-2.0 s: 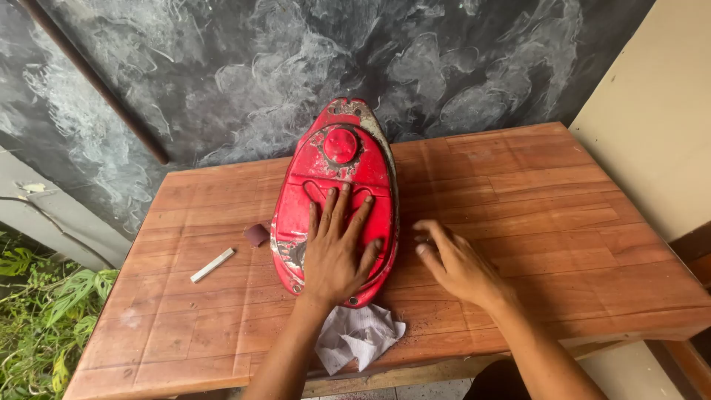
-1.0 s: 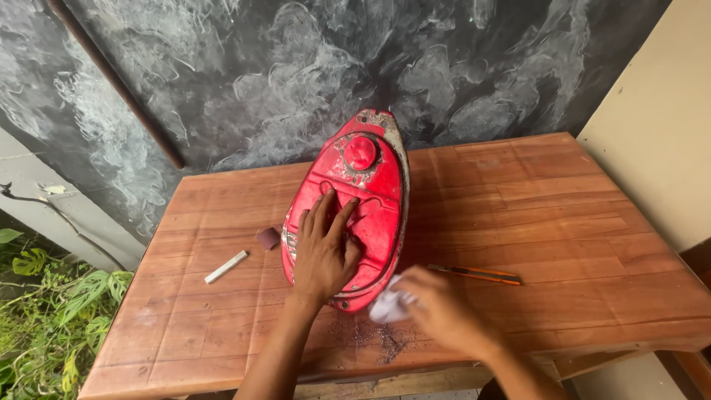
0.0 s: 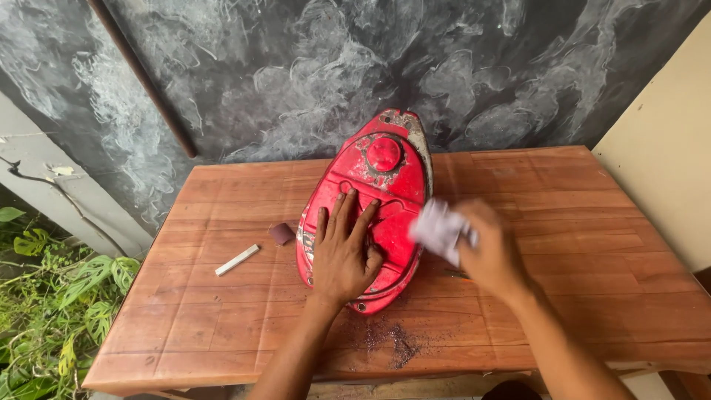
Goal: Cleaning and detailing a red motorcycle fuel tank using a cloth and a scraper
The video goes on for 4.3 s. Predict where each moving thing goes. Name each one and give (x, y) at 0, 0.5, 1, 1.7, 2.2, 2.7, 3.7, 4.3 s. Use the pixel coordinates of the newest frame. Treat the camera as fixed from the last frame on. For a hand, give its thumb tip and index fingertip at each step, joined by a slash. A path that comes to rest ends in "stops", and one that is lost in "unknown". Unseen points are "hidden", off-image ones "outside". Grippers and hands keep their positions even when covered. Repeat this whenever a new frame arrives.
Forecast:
white cleaning cloth: (440, 230) (377, 216) (404, 153) (380, 128) (394, 324) (368, 244) (448, 203) (436, 254)
left hand: (373, 252)/(378, 201) (367, 250)/(356, 210) (371, 247)/(357, 198) (386, 245)/(363, 195) (321, 228)/(321, 195) (330, 235)/(332, 195) (373, 234)/(361, 197) (371, 229)/(358, 195)
right hand: (455, 231)/(448, 221) (380, 227)/(373, 227) (400, 182)/(402, 159) (392, 142)/(389, 128) (396, 323)/(381, 314) (382, 272)/(359, 262) (441, 226)/(433, 217) (456, 253)/(440, 254)

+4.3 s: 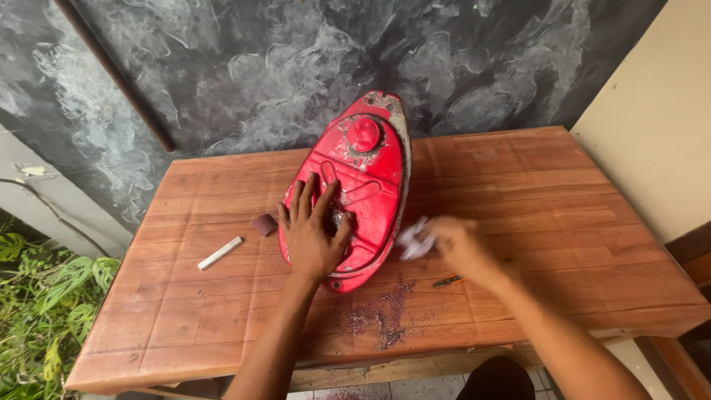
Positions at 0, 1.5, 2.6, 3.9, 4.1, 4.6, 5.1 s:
white cleaning cloth: (418, 239) (449, 220) (486, 227) (542, 253) (460, 280) (354, 317) (399, 299)
right hand: (437, 237)/(422, 238) (465, 242)/(459, 230) (415, 233)/(421, 221) (544, 274)/(547, 272) (466, 313)/(458, 287) (384, 321)/(355, 301) (427, 299)/(410, 279)

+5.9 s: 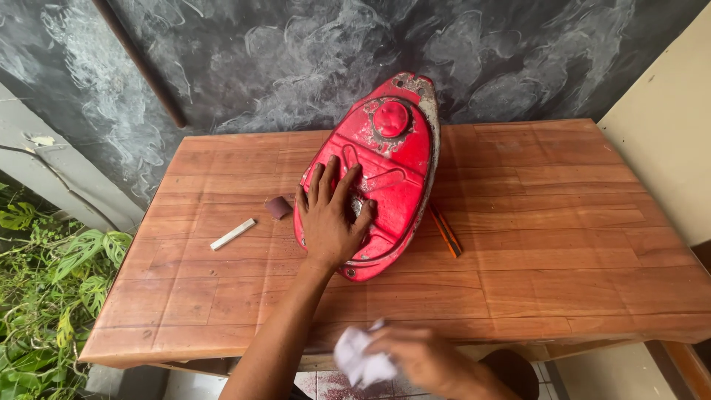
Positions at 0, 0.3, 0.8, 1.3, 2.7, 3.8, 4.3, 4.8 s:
white cleaning cloth: (363, 356) (464, 298) (414, 342) (480, 216) (510, 226) stops
orange utility knife: (444, 231) (444, 231) (444, 231) (444, 231) (479, 239) (473, 251) stops
left hand: (371, 204)/(357, 168) (372, 204)/(359, 167) (371, 205)/(358, 168) (374, 209)/(373, 161) (424, 241)/(423, 166) (414, 244)/(422, 167) stops
right hand: (384, 354)/(367, 354) (479, 318)/(473, 288) (423, 343)/(414, 336) (473, 222)/(474, 206) (436, 217)/(428, 215) (433, 226)/(424, 222) (432, 228)/(423, 226) (430, 227)/(421, 227)

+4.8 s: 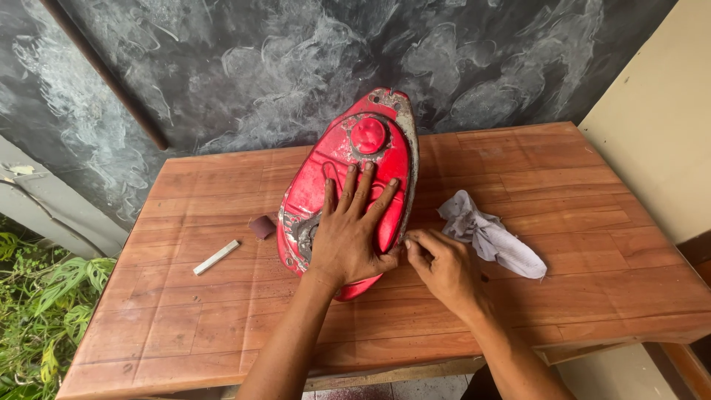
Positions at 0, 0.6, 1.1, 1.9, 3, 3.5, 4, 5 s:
orange utility knife: (453, 260) (455, 254) (456, 251) hidden hidden hidden (462, 242) (459, 258)
right hand: (409, 240)/(401, 240) (414, 236)/(406, 231) (415, 231)/(407, 230) (411, 237)/(406, 236) (418, 220)/(410, 222) (415, 224)/(408, 226) (414, 229)/(412, 230) (410, 241)/(407, 237)

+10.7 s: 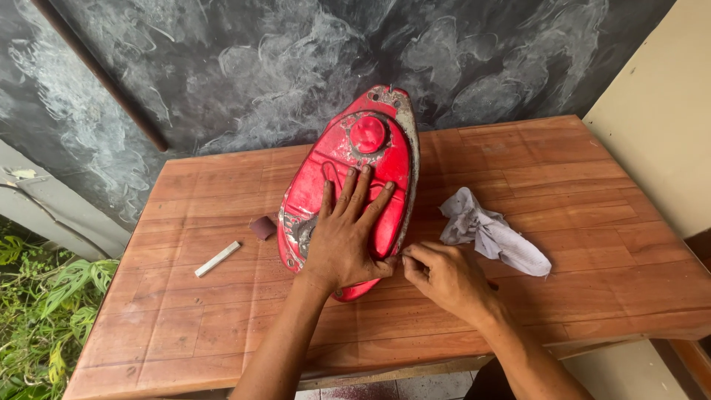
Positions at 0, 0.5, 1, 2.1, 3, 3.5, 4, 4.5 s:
orange utility knife: (455, 271) (457, 261) (458, 270) (459, 267) (461, 241) (469, 242) stops
right hand: (404, 256)/(407, 262) (408, 245)/(411, 251) (406, 255)/(411, 261) (410, 248)/(413, 256) (421, 250)/(414, 244) (416, 251)/(414, 249) (417, 248)/(414, 249) (418, 245)/(417, 245)

